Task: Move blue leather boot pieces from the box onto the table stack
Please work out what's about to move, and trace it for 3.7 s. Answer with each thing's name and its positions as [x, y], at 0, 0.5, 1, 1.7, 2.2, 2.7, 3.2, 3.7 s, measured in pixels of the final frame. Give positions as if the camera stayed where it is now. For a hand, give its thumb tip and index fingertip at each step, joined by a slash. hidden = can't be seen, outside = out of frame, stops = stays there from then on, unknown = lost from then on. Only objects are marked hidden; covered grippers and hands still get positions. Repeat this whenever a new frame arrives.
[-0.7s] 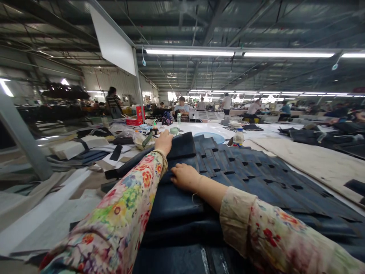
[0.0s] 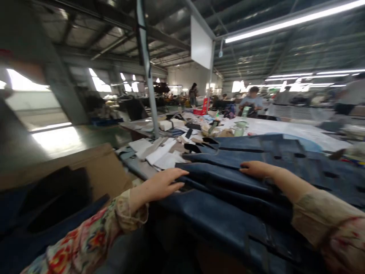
blue leather boot piece: hidden outside outside outside outside [109, 147] [231, 146] [244, 155]
left hand: [182, 184]/[188, 173] outside/[14, 253] [27, 260]/[50, 242] outside [58, 257]/[82, 237] [95, 131]/[91, 130] [221, 118]/[220, 118] [231, 134]/[231, 137]

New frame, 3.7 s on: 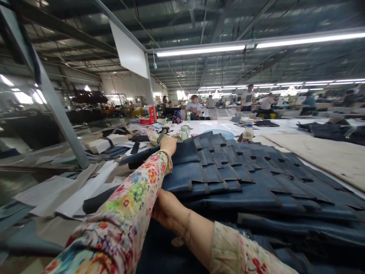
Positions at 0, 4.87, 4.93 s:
left hand: [174, 142]/[176, 145] [187, 152]/[188, 147] [187, 154]/[187, 152]
right hand: [149, 188]/[141, 193] [165, 172]/[164, 171] [166, 172]/[166, 172]

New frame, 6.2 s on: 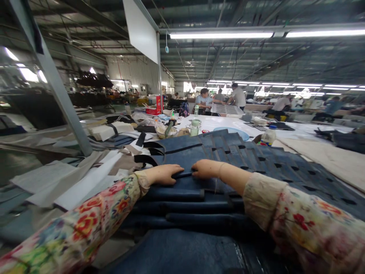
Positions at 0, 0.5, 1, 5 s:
blue leather boot piece: [184, 155] [183, 154] [183, 154] [185, 170]
left hand: [174, 181]/[185, 170] [173, 174]/[187, 170] [174, 173]/[186, 171] unknown
right hand: [195, 173]/[195, 171] [209, 155]/[209, 157] [207, 155]/[208, 157] unknown

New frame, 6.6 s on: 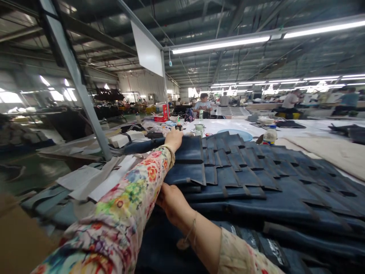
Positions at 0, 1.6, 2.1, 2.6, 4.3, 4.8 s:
blue leather boot piece: [185, 161] [181, 170] [181, 170] [181, 170] [181, 170] hidden

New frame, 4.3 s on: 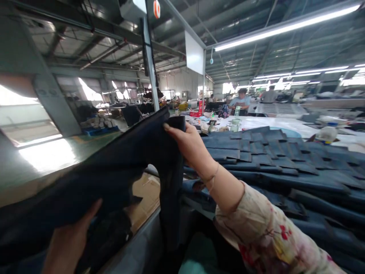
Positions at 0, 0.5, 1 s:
blue leather boot piece: [108, 175] [194, 113] [216, 128]
right hand: [163, 126]/[164, 130] [208, 130]/[206, 131] [212, 135]/[209, 141]

